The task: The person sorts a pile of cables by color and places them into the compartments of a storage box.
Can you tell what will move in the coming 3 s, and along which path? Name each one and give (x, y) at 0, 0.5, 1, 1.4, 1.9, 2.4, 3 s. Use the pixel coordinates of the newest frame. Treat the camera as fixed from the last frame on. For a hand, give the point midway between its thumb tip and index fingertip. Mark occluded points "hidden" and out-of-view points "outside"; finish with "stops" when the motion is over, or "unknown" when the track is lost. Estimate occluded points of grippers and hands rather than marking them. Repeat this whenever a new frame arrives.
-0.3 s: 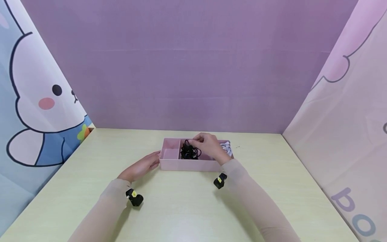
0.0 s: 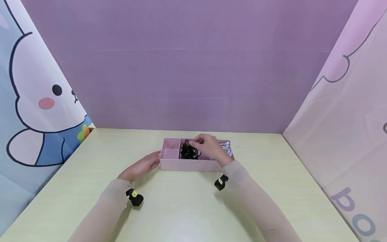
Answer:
right hand: (189, 143) (191, 145) (191, 149) (195, 151) (197, 154) (203, 157) unknown

